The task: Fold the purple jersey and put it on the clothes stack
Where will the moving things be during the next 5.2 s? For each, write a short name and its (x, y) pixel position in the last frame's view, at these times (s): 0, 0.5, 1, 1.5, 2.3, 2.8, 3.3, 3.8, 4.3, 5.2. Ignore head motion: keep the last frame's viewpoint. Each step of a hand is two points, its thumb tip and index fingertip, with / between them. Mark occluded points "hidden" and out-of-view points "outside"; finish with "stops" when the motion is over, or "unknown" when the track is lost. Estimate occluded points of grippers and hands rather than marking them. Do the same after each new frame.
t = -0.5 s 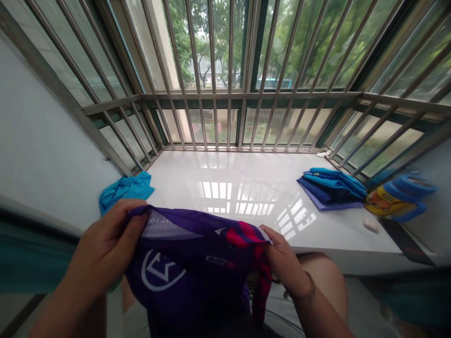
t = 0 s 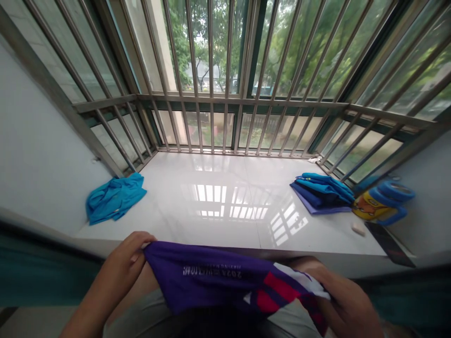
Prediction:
purple jersey with pink-striped sleeve: (225, 282) (225, 256) (222, 197) (225, 199) (225, 208) (229, 211) (232, 215) (232, 216) (231, 218) (227, 217)
right hand: (309, 289)/(299, 282) (321, 233)/(316, 222) (253, 165)/(256, 160) (248, 238)/(248, 238) (267, 241)/(263, 237) (283, 259)/(280, 256) (296, 254)/(294, 247) (297, 260)/(293, 253) (298, 256)/(295, 250) (274, 265)/(269, 263)

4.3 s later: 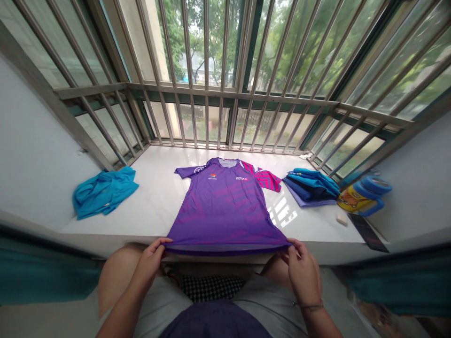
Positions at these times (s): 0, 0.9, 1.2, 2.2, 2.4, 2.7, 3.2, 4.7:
purple jersey with pink-striped sleeve: (225, 210) (221, 210) (220, 208) (217, 214) stops
left hand: (167, 245)/(171, 241) (176, 243)/(181, 243) (198, 222)/(196, 209) (193, 199)/(195, 191) (166, 182)/(162, 176) (189, 201)/(191, 192) (166, 195)/(163, 188) (198, 188)/(194, 179)
right hand: (288, 244)/(285, 239) (265, 254)/(261, 252) (239, 222)/(239, 211) (234, 222)/(235, 212) (234, 222)/(235, 212) (234, 222)/(235, 212) (234, 222)/(235, 211) (276, 194)/(283, 194)

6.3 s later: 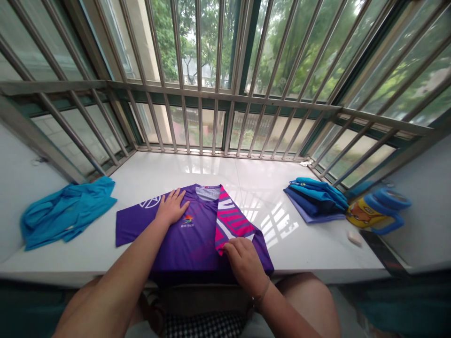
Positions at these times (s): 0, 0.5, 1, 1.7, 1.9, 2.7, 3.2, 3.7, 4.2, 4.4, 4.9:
purple jersey with pink-striped sleeve: (202, 235) (198, 236) (203, 236) (210, 234) (210, 235) (204, 235) (204, 234) (207, 243) (206, 241) (204, 240) (200, 242)
right hand: (225, 251)/(222, 249) (236, 239)/(237, 239) (252, 222)/(253, 224) (260, 225)/(260, 224) (257, 228)/(258, 227) (235, 237)/(235, 218) (206, 249)/(203, 237) (211, 246)/(214, 229) (207, 202)/(210, 200) (201, 194)/(204, 199) (190, 197)/(193, 197)

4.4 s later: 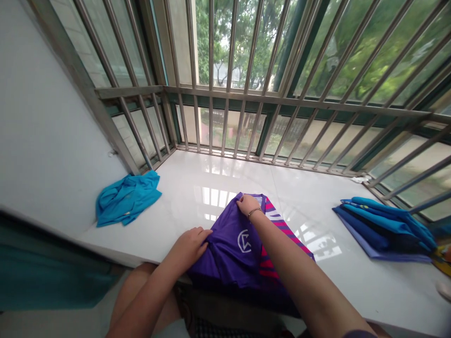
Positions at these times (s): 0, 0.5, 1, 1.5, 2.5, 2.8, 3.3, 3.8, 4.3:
purple jersey with pink-striped sleeve: (241, 250) (239, 251) (248, 251) (248, 246) (242, 241) (243, 241) (243, 243) (245, 251) (247, 256)
left hand: (204, 243)/(212, 233) (197, 239)/(202, 227) (195, 234)/(205, 235) (214, 227)/(221, 219) (229, 200)/(228, 191) (229, 185)/(225, 183) (230, 180)/(228, 181) (215, 245)/(217, 248) (219, 246)/(219, 236)
right hand: (238, 199)/(240, 205) (229, 202)/(230, 202) (213, 278)/(210, 274) (231, 275)/(227, 261) (266, 236)/(268, 222) (267, 194)/(268, 198) (264, 183)/(265, 187) (275, 255)/(271, 257) (268, 257)/(266, 257)

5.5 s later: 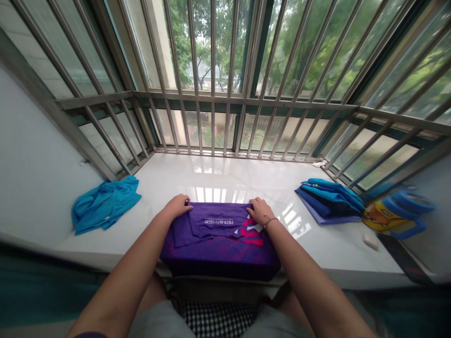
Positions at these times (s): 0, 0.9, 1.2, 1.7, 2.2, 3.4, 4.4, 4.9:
purple jersey with pink-striped sleeve: (221, 238) (222, 240) (222, 242) (219, 241) (223, 244) (225, 245) (234, 232) (251, 230)
left hand: (191, 207)/(189, 204) (177, 243)/(181, 241) (180, 253)/(183, 242) (163, 220)/(165, 216) (168, 262)/(163, 264) (153, 260)/(154, 253) (174, 246)/(173, 234) (185, 245)/(187, 236)
right hand: (249, 207)/(250, 203) (263, 241)/(260, 242) (262, 251)/(259, 244) (261, 244)/(260, 231) (283, 275)/(288, 275) (292, 257)/(293, 252) (272, 234)/(274, 222) (291, 225)/(301, 229)

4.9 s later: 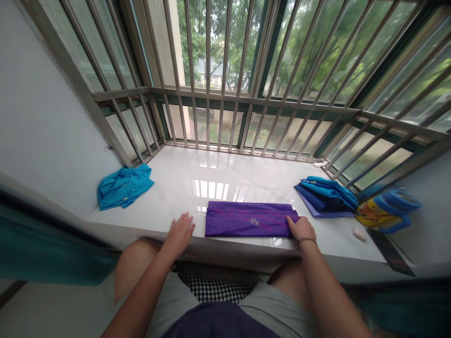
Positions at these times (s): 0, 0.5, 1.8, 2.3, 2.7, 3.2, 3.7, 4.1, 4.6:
purple jersey with pink-striped sleeve: (251, 220) (253, 218) (234, 221) (249, 213) (303, 201) (332, 173) (354, 179) (341, 183) hidden
left hand: (193, 225)/(194, 219) (208, 208)/(208, 211) (207, 206)/(206, 209) (205, 205)/(204, 209) (205, 206)/(204, 211) stops
right hand: (289, 216)/(297, 220) (288, 202)/(291, 203) (209, 241)/(206, 226) (263, 192)/(260, 194) (314, 180)/(314, 182) (353, 152)/(352, 152) (370, 157)/(375, 163) (335, 179)/(339, 183) unknown

